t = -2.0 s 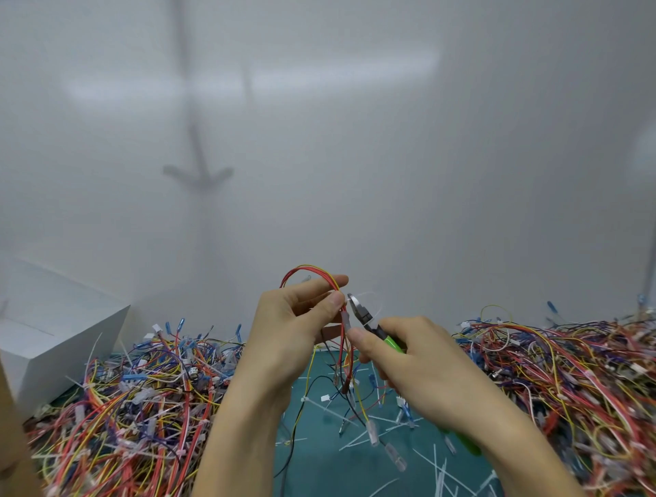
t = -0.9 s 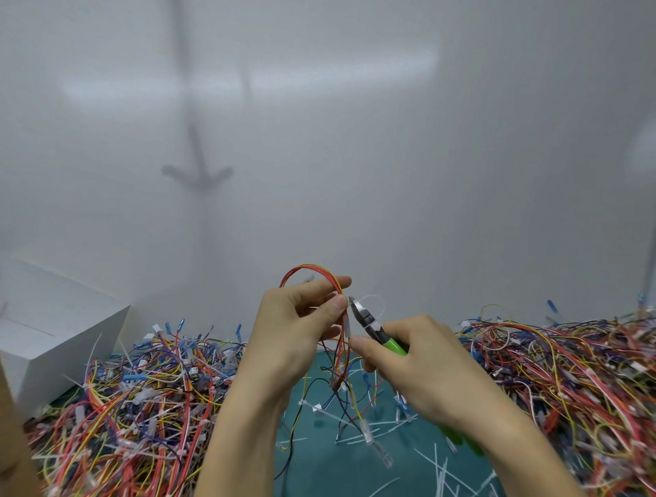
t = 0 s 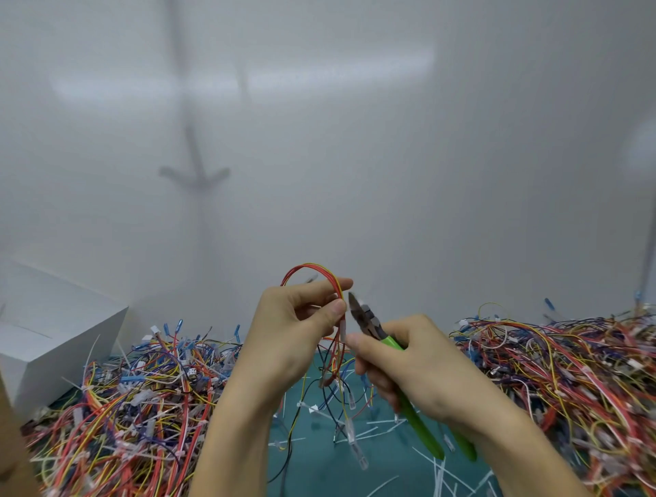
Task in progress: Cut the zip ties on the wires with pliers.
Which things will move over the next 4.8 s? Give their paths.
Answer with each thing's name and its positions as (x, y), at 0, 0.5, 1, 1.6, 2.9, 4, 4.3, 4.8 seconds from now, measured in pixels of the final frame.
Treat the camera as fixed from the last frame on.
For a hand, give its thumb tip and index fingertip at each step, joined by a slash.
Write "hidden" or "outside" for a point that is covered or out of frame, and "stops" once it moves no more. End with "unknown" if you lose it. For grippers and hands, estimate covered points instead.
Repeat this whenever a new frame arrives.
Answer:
green-handled cutting pliers: (393, 350) (420, 318) (441, 307) (437, 306) (375, 329) stops
multicolored wire harness: (339, 333) (373, 320) (402, 335) (396, 339) (349, 379) (350, 384) stops
left hand: (344, 302)/(359, 281) (368, 343)/(401, 339) (327, 345)/(316, 364) (382, 362)/(378, 372) (343, 311)/(355, 303) (353, 310)/(367, 315) (351, 312)/(364, 306) (349, 312)/(362, 300)
right hand: (343, 332)/(360, 373) (370, 290)/(383, 305) (400, 281)/(397, 293) (394, 284)/(394, 304) (355, 318)/(378, 364) stops

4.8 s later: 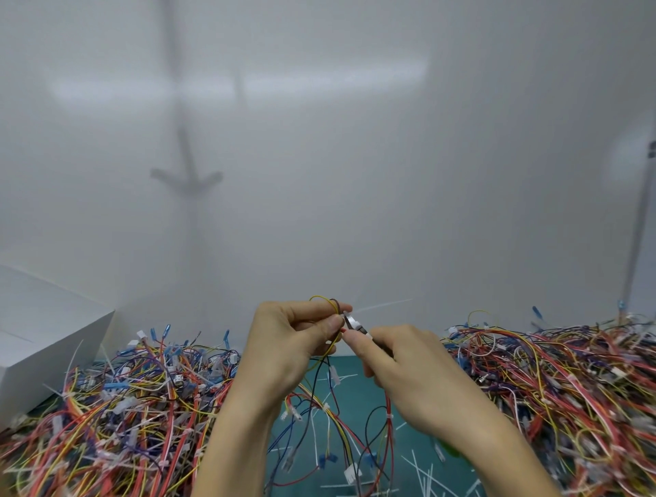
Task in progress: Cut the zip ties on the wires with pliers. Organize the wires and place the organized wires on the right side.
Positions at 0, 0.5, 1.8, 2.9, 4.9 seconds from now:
green-handled cutting pliers: (365, 332) (366, 332) (419, 320) (412, 332) (398, 455)
multicolored wire harness: (336, 391) (336, 389) (351, 383) (302, 381) (335, 422)
left hand: (339, 319)/(352, 308) (340, 316)/(352, 300) (338, 320)/(358, 320) (278, 315)/(286, 304) (297, 373)/(333, 326)
right hand: (344, 323)/(372, 369) (345, 322)/(370, 378) (373, 300)/(374, 302) (381, 313)/(384, 348) (348, 262)/(329, 274)

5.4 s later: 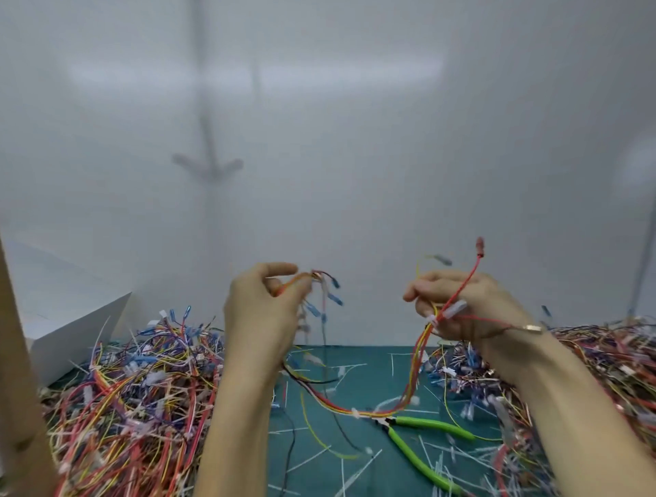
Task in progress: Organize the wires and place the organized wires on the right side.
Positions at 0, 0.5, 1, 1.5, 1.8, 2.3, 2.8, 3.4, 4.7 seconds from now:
multicolored wire harness: (357, 400) (277, 333) (328, 306) (405, 292) (426, 279) (432, 292) (450, 284) (457, 272) (459, 280)
left hand: (309, 278)/(302, 264) (239, 246)/(249, 247) (341, 253)/(344, 244) (338, 254)/(311, 214) (331, 248)/(344, 247) (301, 225)/(317, 225) (328, 246)/(310, 223) (394, 324)/(407, 333) (366, 312)/(374, 326)
right hand: (412, 289)/(404, 302) (482, 313)/(477, 308) (329, 264)/(321, 258) (413, 239)/(393, 242) (440, 227)/(415, 229) (433, 245)/(411, 250) (463, 239)/(435, 235) (482, 219)/(463, 212) (469, 229)/(451, 227)

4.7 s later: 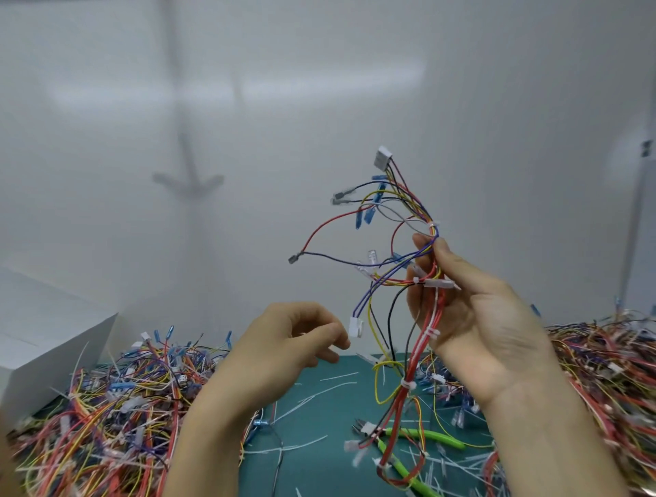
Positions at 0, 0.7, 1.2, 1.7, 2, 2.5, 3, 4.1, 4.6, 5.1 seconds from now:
multicolored wire harness: (425, 293) (416, 303) (327, 317) (300, 300) (309, 304) (367, 313) (392, 336) (356, 331) (402, 288) (424, 274)
left hand: (340, 327)/(348, 342) (390, 370)/(389, 339) (326, 288)/(339, 273) (260, 258)/(270, 254) (257, 261)/(269, 258) (345, 292)/(371, 287) (385, 381)/(380, 382) (357, 336)/(352, 334) (367, 397)/(360, 353) (340, 374)/(323, 387)
right hand: (432, 241)/(414, 240) (430, 249)/(417, 252) (387, 274)/(369, 267) (333, 367)/(328, 362) (338, 348)/(333, 352) (380, 276)/(366, 274) (397, 265)/(386, 263) (416, 258)/(374, 288) (416, 255)/(396, 242) (444, 243)/(421, 228)

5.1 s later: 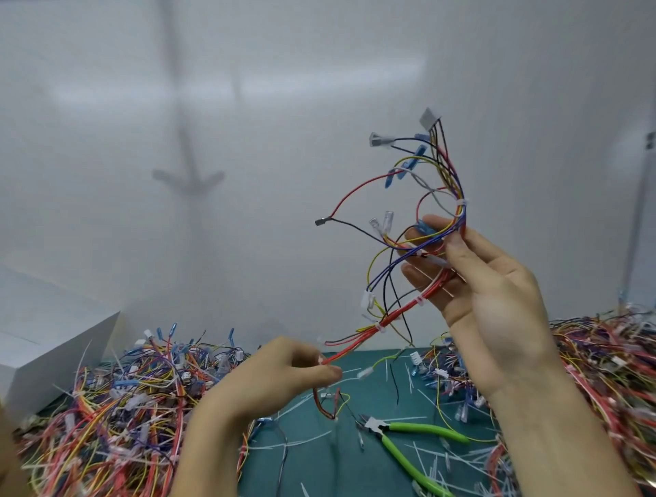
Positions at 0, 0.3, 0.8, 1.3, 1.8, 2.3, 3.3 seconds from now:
multicolored wire harness: (428, 268) (434, 269) (402, 279) (404, 275) (414, 274) (423, 283) (421, 282)
left hand: (344, 370)/(327, 383) (326, 365)/(323, 375) (277, 292)/(299, 299) (277, 289)/(305, 288) (301, 316)/(323, 320) (320, 369)/(328, 387) (302, 342)/(313, 362)
right hand: (448, 238)/(425, 222) (456, 234)/(436, 218) (439, 249)/(420, 234) (443, 247)/(426, 231) (455, 242)/(436, 227) (458, 242)/(443, 227) (458, 236)/(445, 225)

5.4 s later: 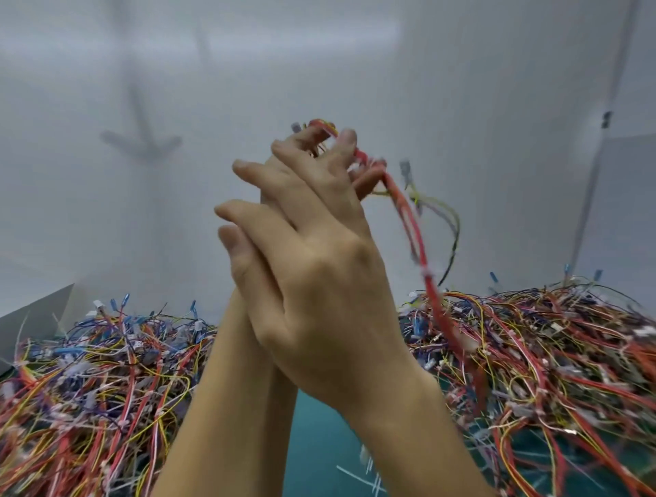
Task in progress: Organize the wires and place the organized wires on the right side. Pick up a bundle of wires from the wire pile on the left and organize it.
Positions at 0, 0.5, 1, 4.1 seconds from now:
right hand: (243, 222)/(238, 206) (317, 264)/(311, 266) (304, 263)/(296, 260) (306, 275)/(295, 279)

